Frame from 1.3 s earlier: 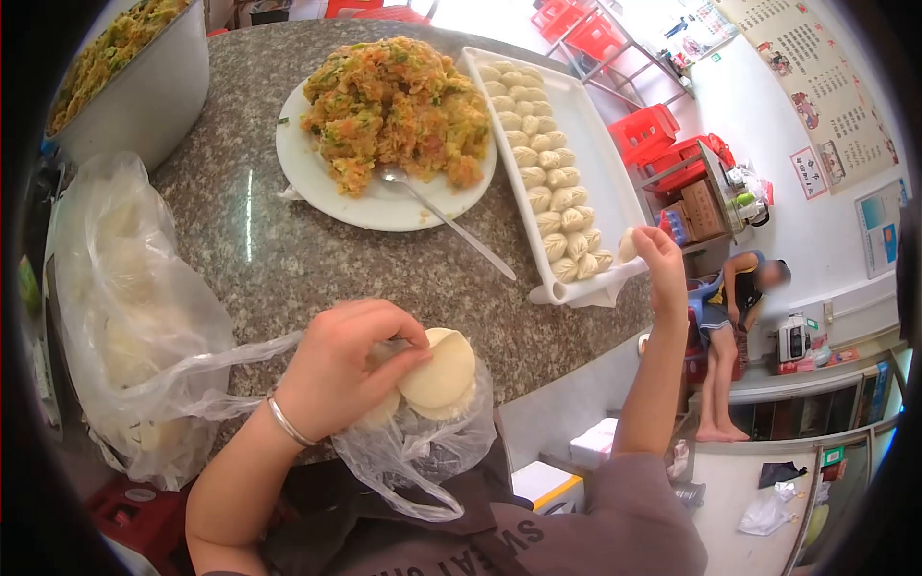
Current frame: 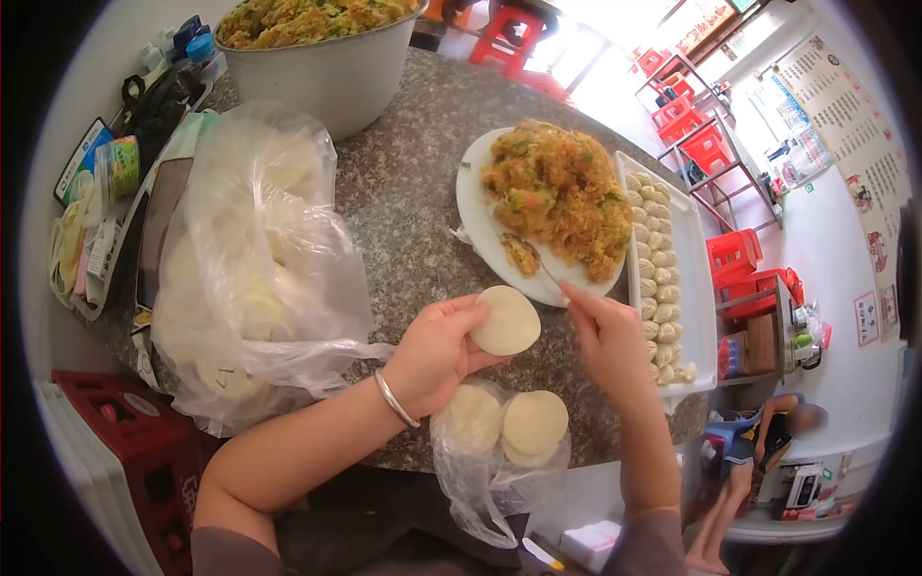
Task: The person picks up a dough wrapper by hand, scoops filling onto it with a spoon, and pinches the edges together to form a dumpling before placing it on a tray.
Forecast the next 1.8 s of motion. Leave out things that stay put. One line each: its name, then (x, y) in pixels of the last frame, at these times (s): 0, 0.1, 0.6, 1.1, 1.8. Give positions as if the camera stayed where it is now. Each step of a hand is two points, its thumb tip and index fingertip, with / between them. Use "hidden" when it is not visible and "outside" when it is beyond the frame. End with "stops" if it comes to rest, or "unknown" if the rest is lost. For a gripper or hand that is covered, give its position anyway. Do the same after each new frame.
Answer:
round dough wrapper: (504, 321) (501, 318) (507, 297) (494, 296) (483, 277)
metal spoon: (549, 275) (551, 278) (536, 313) (547, 310) (534, 321)
spoonful of vegetable filling: (520, 255) (521, 255) (506, 289) (496, 290) (489, 270)
left hand: (489, 302)/(511, 299) (485, 301)/(506, 297) (476, 265)/(516, 269) (466, 265)/(497, 269) (459, 248)/(491, 247)
right hand: (575, 310)/(568, 284) (573, 315)/(567, 290) (562, 365)/(556, 334) (572, 364)/(561, 334) (580, 369)/(568, 339)

